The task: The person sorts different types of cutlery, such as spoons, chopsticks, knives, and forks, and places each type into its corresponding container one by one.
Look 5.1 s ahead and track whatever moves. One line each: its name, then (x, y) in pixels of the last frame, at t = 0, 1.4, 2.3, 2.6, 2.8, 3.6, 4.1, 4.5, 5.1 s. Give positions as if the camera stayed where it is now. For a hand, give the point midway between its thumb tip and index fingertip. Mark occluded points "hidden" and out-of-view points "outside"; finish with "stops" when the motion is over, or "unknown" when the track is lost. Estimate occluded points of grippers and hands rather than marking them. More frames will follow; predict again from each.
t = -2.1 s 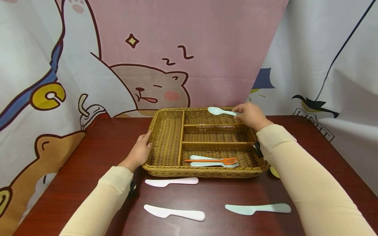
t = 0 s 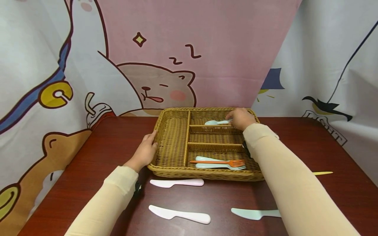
right hand: (233, 121) (243, 114) (267, 123) (276, 127) (281, 131) (302, 150) (310, 160) (313, 167) (315, 175)

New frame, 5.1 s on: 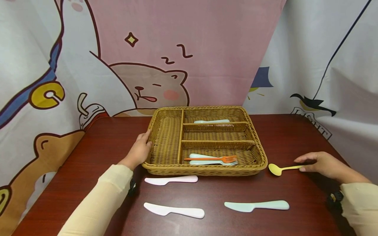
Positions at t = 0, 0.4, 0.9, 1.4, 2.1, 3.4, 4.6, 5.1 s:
yellow plastic spoon: (290, 168) (290, 168) (289, 167) (287, 165) (287, 147) (254, 125) (229, 114) (221, 114)
right hand: (303, 168) (302, 170) (301, 170) (301, 169) (301, 152) (267, 128) (242, 115) (233, 115)

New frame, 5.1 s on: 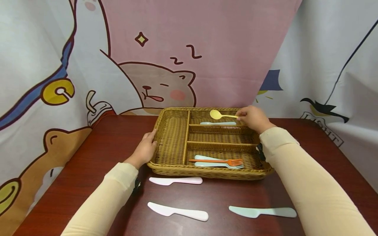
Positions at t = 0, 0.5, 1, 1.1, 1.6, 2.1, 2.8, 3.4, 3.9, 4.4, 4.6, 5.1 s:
yellow plastic spoon: (229, 116) (222, 119) (221, 121) (221, 121) (219, 122) (209, 123) stops
right hand: (241, 117) (235, 120) (232, 122) (232, 122) (232, 122) (232, 121) (233, 112) (242, 119) (247, 133) (251, 150) (251, 159) (259, 178)

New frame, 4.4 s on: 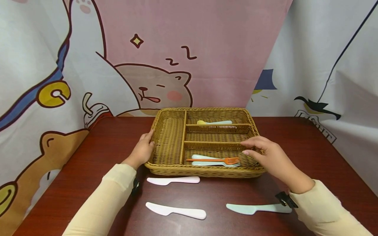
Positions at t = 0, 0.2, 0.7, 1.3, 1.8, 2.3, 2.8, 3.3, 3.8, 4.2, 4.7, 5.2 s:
mint green plastic knife: (259, 208) (259, 208) (259, 208) (259, 208) (259, 208) (259, 208) (259, 207) (260, 207) (253, 196) (240, 182) (227, 168) (208, 151)
right hand: (246, 148) (247, 157) (254, 175) (259, 194) (263, 206) (265, 209) (266, 210) (266, 211) (260, 200) (248, 187) (233, 172) (215, 156)

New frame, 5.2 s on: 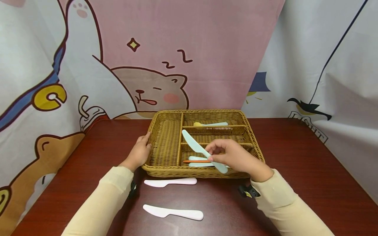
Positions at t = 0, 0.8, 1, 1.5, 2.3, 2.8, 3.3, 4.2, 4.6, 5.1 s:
mint green plastic knife: (204, 152) (181, 134) (176, 132) (169, 131) (159, 135) (158, 139) (158, 142) (154, 147) (155, 147) (160, 149)
right hand: (211, 157) (184, 138) (179, 136) (171, 131) (161, 136) (161, 139) (161, 142) (160, 148) (160, 148) (160, 142)

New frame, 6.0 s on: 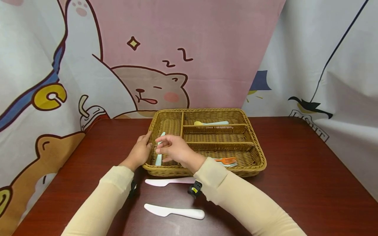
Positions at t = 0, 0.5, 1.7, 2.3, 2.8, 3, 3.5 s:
right hand: (158, 147) (159, 159) (170, 194) (175, 205) (176, 208) stops

